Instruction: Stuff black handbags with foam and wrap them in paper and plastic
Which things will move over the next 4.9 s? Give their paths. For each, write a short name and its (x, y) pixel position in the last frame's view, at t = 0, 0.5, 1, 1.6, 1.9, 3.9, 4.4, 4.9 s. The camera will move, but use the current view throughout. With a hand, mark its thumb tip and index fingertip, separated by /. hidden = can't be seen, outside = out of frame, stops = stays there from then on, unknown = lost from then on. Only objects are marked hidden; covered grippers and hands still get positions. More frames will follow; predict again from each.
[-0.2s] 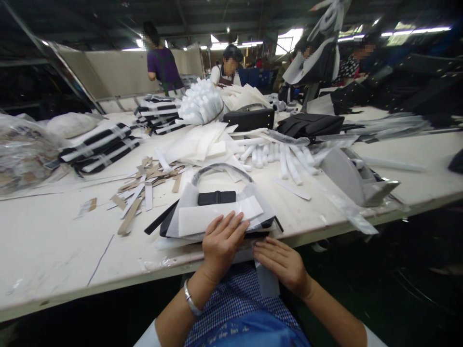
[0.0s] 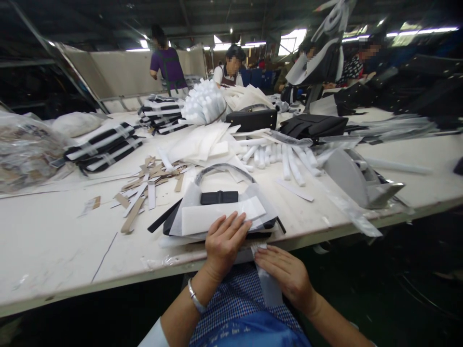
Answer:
translucent plastic strip: (267, 275) (269, 282) (253, 223) (249, 215) (247, 213) (256, 214) (256, 217) (256, 218)
right hand: (273, 270)/(255, 262) (275, 277)/(258, 270) (252, 215)/(244, 217) (247, 211)/(244, 199) (242, 208)/(241, 202) (380, 169)/(380, 179) (375, 165)/(376, 171) (390, 158)/(388, 165)

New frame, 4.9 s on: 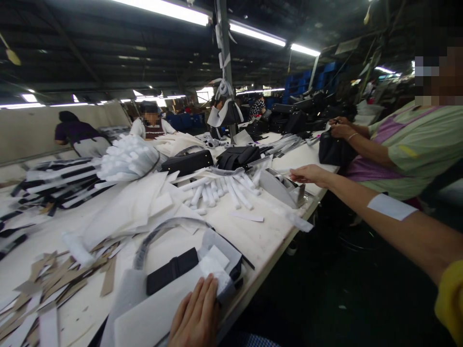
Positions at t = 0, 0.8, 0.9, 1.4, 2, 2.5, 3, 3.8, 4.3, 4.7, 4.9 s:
black handbag with white foam padding: (177, 292) (178, 290) (178, 290) (179, 290) (171, 298) (166, 300) (164, 304) (166, 301) (163, 304) stops
translucent plastic strip: (220, 280) (220, 282) (220, 281) (220, 281) (219, 278) (210, 277) (210, 280) (218, 280) stops
piece of clear tape: (295, 183) (308, 198) (308, 198) (317, 210) (262, 276) (211, 267) (209, 273) stops
left hand: (208, 301)/(214, 280) (206, 302)/(214, 282) (206, 301)/(213, 281) (207, 302)/(214, 282) (209, 305)/(215, 280) (206, 305)/(214, 282) (207, 304)/(213, 282) (211, 308)/(216, 285) (209, 309)/(215, 288) (207, 313)/(214, 288) (205, 313)/(214, 288)
right hand: (290, 171)/(291, 175) (311, 201)/(310, 203) (311, 201)/(308, 203) (315, 208)/(313, 209) (263, 288)/(260, 278) (213, 277)/(222, 265) (212, 279)/(220, 269) (212, 269)/(211, 266) (212, 274)/(210, 266) (210, 270)/(211, 258) (207, 269)/(210, 256)

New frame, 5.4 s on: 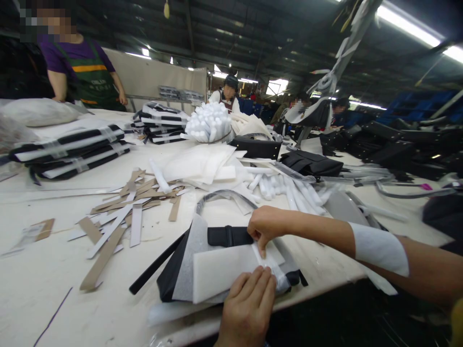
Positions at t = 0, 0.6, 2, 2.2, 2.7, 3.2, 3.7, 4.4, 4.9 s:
black handbag with white foam padding: (226, 260) (229, 258) (230, 260) (232, 259) (237, 263) (235, 263) (233, 258) (234, 261) (220, 264)
translucent plastic strip: (276, 274) (277, 273) (275, 272) (270, 255) hidden hidden hidden hidden hidden
left hand: (272, 297)/(278, 279) (273, 297)/(278, 279) (270, 296)/(279, 280) (272, 308)/(279, 292) (224, 291)/(224, 245) (213, 254)/(211, 248) (199, 230)/(198, 229) (186, 227)/(189, 222) (190, 233)/(193, 210)
right hand: (261, 255)/(260, 241) (255, 244)/(252, 232) (256, 233)/(245, 228) (270, 276)/(256, 256) (270, 289)/(261, 264) (241, 304)/(227, 264) (244, 296)/(225, 266) (254, 289)/(226, 270) unknown

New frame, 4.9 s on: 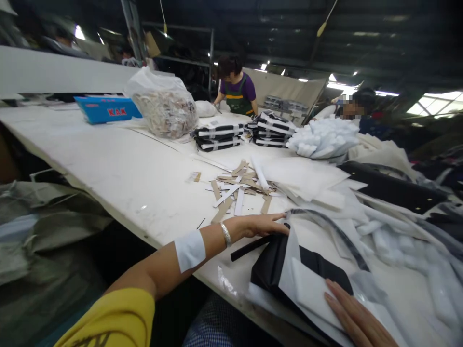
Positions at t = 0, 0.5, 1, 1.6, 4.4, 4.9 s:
black handbag with white foam padding: (311, 284) (309, 279) (318, 285) (333, 290) hidden hidden
left hand: (293, 236)/(289, 216) (279, 232)/(283, 216) (320, 328)/(330, 304) (303, 307)/(326, 309) unknown

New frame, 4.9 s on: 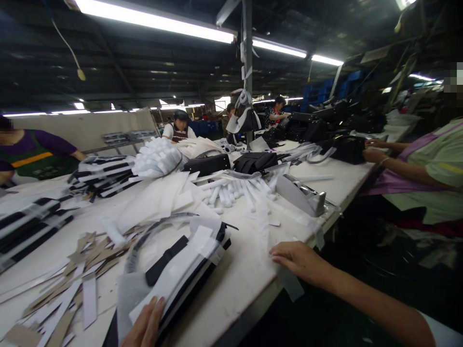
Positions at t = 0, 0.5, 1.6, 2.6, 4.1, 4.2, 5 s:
black handbag with white foam padding: hidden hidden (189, 251) (202, 285) (214, 268) (214, 269) (211, 272)
translucent plastic strip: hidden hidden (223, 219) hidden (247, 251) stops
translucent plastic strip: (279, 262) (246, 257) outside hidden outside outside outside
right hand: (273, 251)/(270, 254) (236, 281)/(235, 250) (196, 334)/(182, 304) (184, 240)/(188, 236) (196, 310)/(179, 330) (197, 313)/(182, 331) outside

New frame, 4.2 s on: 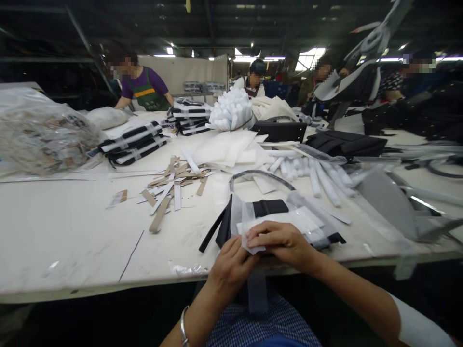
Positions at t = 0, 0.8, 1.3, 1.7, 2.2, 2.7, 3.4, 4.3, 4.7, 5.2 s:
translucent plastic strip: (257, 281) (261, 288) (259, 283) (259, 278) (258, 268) (258, 275) (263, 282) (267, 286) (263, 293) (260, 307)
left hand: (256, 256)/(264, 246) (248, 256)/(259, 244) (248, 260)/(259, 249) (248, 257)/(257, 249) (249, 256)/(256, 249) (248, 255)/(255, 247) (251, 262)/(253, 250) (253, 256)/(262, 246) stops
right hand: (261, 244)/(249, 248) (263, 280)/(254, 282) (251, 212)/(242, 210) (240, 208)/(238, 212) (242, 208)/(240, 212) (267, 256)/(256, 237) (266, 260)/(262, 263) (273, 266)/(264, 264) (275, 290)/(260, 285) (270, 322)/(255, 313)

